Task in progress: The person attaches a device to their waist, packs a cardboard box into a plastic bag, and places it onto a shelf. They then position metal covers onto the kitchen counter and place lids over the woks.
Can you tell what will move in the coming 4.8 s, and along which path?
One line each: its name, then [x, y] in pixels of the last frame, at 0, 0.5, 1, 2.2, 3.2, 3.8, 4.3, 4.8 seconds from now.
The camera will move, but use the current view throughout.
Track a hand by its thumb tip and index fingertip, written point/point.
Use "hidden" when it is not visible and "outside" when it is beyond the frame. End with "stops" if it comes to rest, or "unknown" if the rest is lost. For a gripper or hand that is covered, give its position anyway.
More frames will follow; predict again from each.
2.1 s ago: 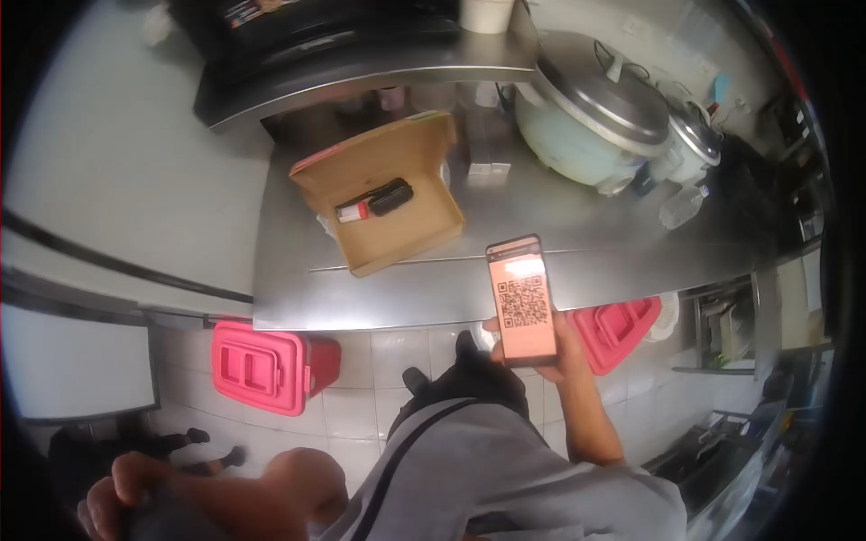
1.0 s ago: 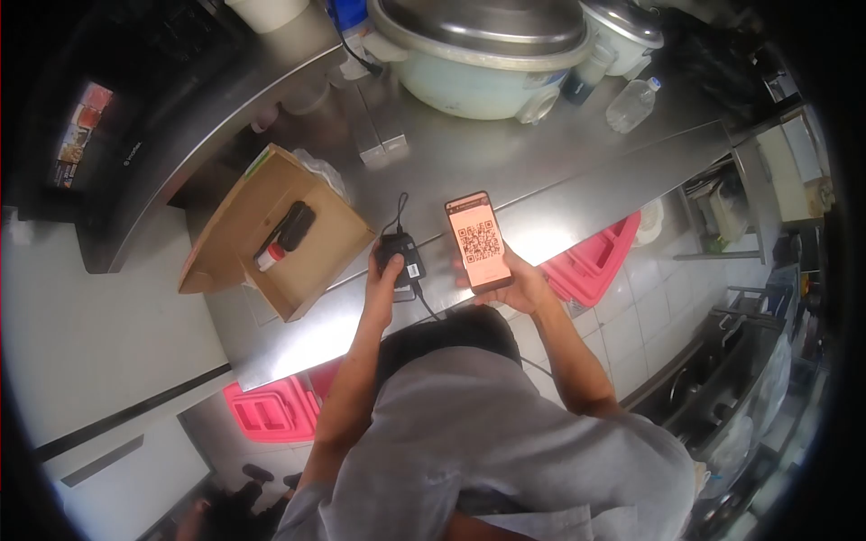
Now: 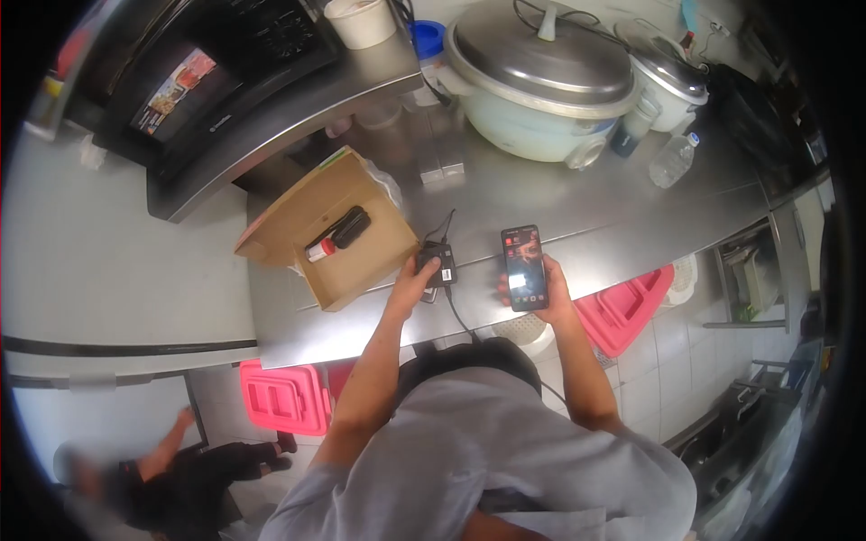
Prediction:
black smartphone: [524, 268] [517, 266] [509, 254] stops
black wired device with battery pack: [437, 266] [435, 265] [432, 267] [432, 267] [429, 286] [427, 299] [447, 334] [423, 391]
left hand: [436, 260]/[426, 252] [427, 259]/[419, 261] [419, 372]/[420, 370] [415, 380]/[414, 362] [427, 309]/[398, 293] [437, 326]/[433, 311] [415, 377]/[413, 360] [415, 362]/[411, 366]
right hand: [546, 254]/[512, 261] [532, 252]/[504, 261] [507, 254]/[516, 244] [450, 382]/[451, 376] [439, 299]/[468, 272] [424, 297]/[439, 275] [467, 325]/[435, 309] [426, 402]/[411, 373]

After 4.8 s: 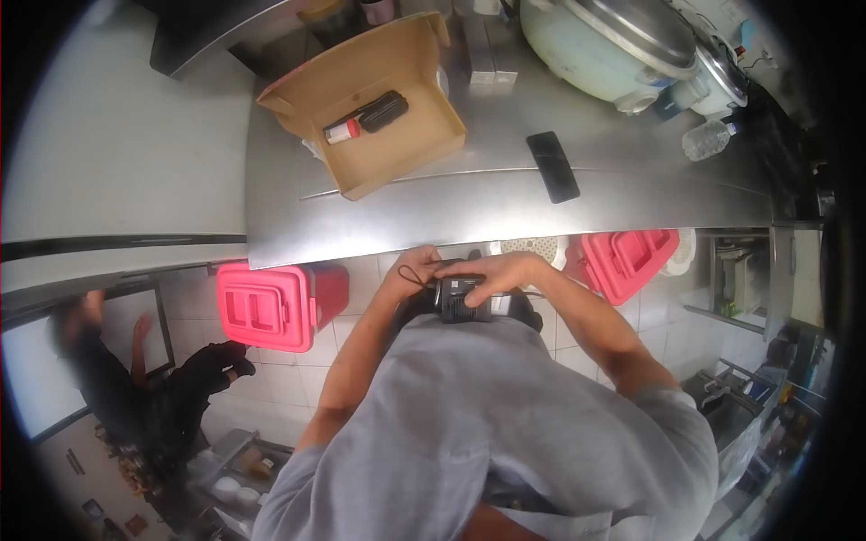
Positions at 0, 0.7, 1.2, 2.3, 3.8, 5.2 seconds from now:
left hand: [444, 266]/[438, 270] [453, 266]/[440, 272] [447, 273]/[435, 272] [428, 312]/[425, 313] [413, 293]/[409, 306] [405, 305]/[398, 304]
right hand: [471, 307]/[445, 275] [473, 311]/[467, 269] [465, 302]/[464, 273] [466, 302]/[474, 275] [443, 296]/[441, 286] [410, 287]/[424, 296]

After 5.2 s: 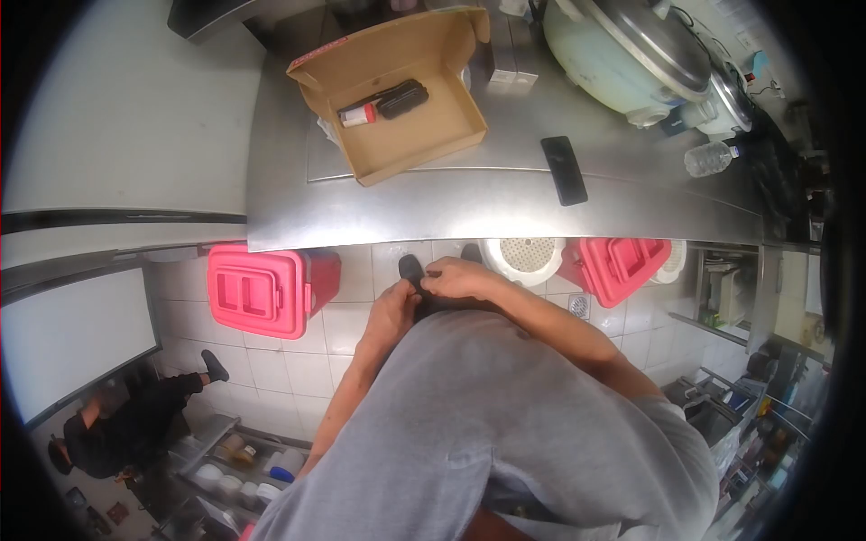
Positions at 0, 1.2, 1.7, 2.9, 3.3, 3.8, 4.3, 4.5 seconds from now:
left hand: [417, 297]/[410, 295] [421, 297]/[415, 292] [418, 295]/[413, 291] [442, 283]/[432, 276] [535, 398]/[563, 383] outside/[484, 534] [438, 532]/[462, 528] [430, 537]/[450, 535]
right hand: [424, 279]/[436, 288] [433, 291]/[421, 286] [451, 266]/[451, 260] [535, 316]/[532, 306] [527, 311]/[529, 304] [553, 329]/[548, 319] [531, 527]/[502, 530] outside

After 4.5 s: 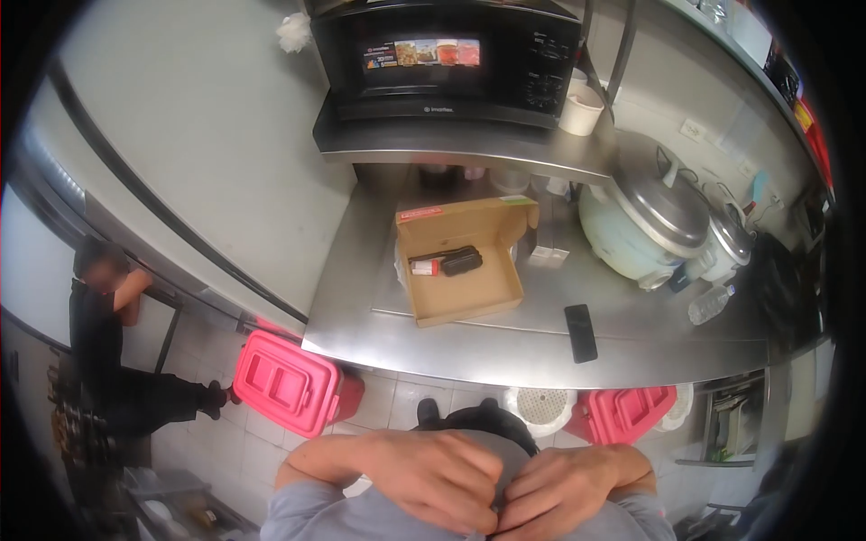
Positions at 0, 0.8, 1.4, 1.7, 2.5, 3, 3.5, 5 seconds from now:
left hand: [473, 524]/[488, 520] [491, 516]/[499, 506] [490, 520]/[498, 510] [487, 540]/[498, 532] [379, 495]/[374, 495] [402, 471]/[401, 469] [466, 403]/[462, 404] [406, 222]/[395, 211]
right hand: outside/[509, 540] [530, 523]/[525, 511] [523, 525]/[519, 519] [536, 524]/[519, 516] [477, 428]/[475, 425] [543, 490]/[537, 487] [575, 454]/[572, 453] [542, 209]/[541, 197]

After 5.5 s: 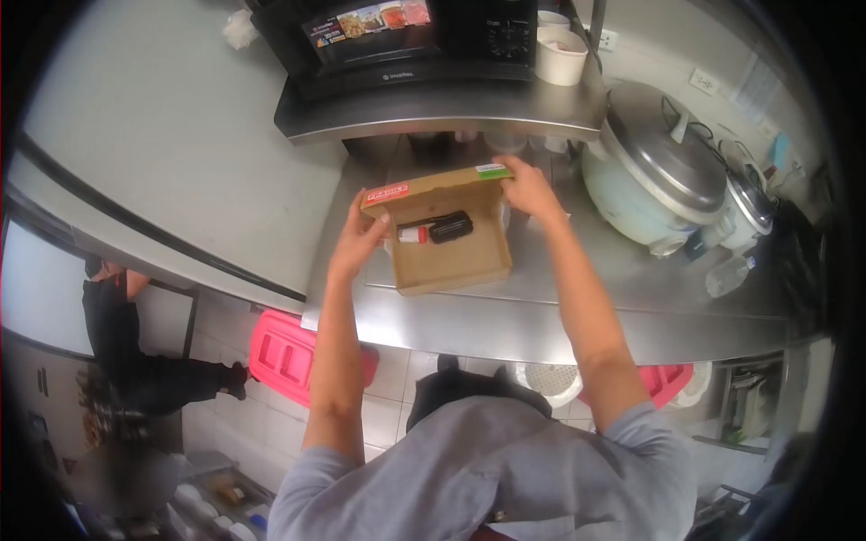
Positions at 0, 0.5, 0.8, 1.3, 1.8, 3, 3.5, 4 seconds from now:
cardboard box with fragile sticker: [444, 229] [453, 242] [453, 243] [451, 247] [451, 234] [440, 185] stops
left hand: [386, 216]/[365, 196] [399, 291]/[387, 253] [402, 289]/[391, 263] [404, 288]/[393, 268] [375, 244]/[386, 252] [365, 153]/[373, 161] [372, 152]/[375, 151] [380, 161]/[383, 155]
right hand: [506, 182]/[499, 161] [509, 269]/[503, 239] [504, 264]/[513, 251] [500, 276]/[510, 259] [512, 228]/[512, 235] [491, 154]/[502, 157] stops

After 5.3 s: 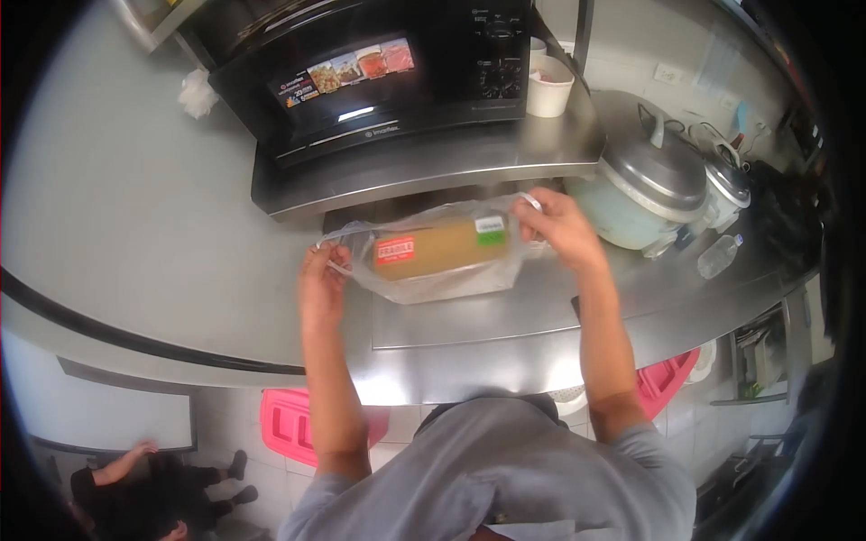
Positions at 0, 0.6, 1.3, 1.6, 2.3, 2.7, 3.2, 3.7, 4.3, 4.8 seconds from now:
cardboard box with fragile sticker: [440, 248] [455, 397] [498, 390] [473, 432] [489, 439] [509, 438] [534, 382] [490, 371] [528, 364] [537, 371]
translucent plastic bag: [436, 275] [448, 410] [504, 397] [483, 430] [487, 433] [501, 448] [542, 383] [507, 383] [515, 381] [532, 374]
left hand: [327, 247]/[333, 247] [342, 391]/[321, 391] [484, 369]/[481, 352] [496, 360]/[489, 375] [478, 434]/[473, 411] [474, 416]/[479, 388] [494, 363]/[494, 340] [493, 355]/[499, 346] [485, 335]/[486, 340] [513, 321]/[511, 331]
right hand: [525, 206]/[525, 220] [578, 453]/[580, 441] [496, 333]/[496, 334] [512, 413]/[514, 391] [514, 448]/[525, 438] [469, 428]/[480, 420] [481, 418]/[490, 406] [521, 310]/[517, 324] [513, 361]/[516, 342] [535, 337]/[537, 327]

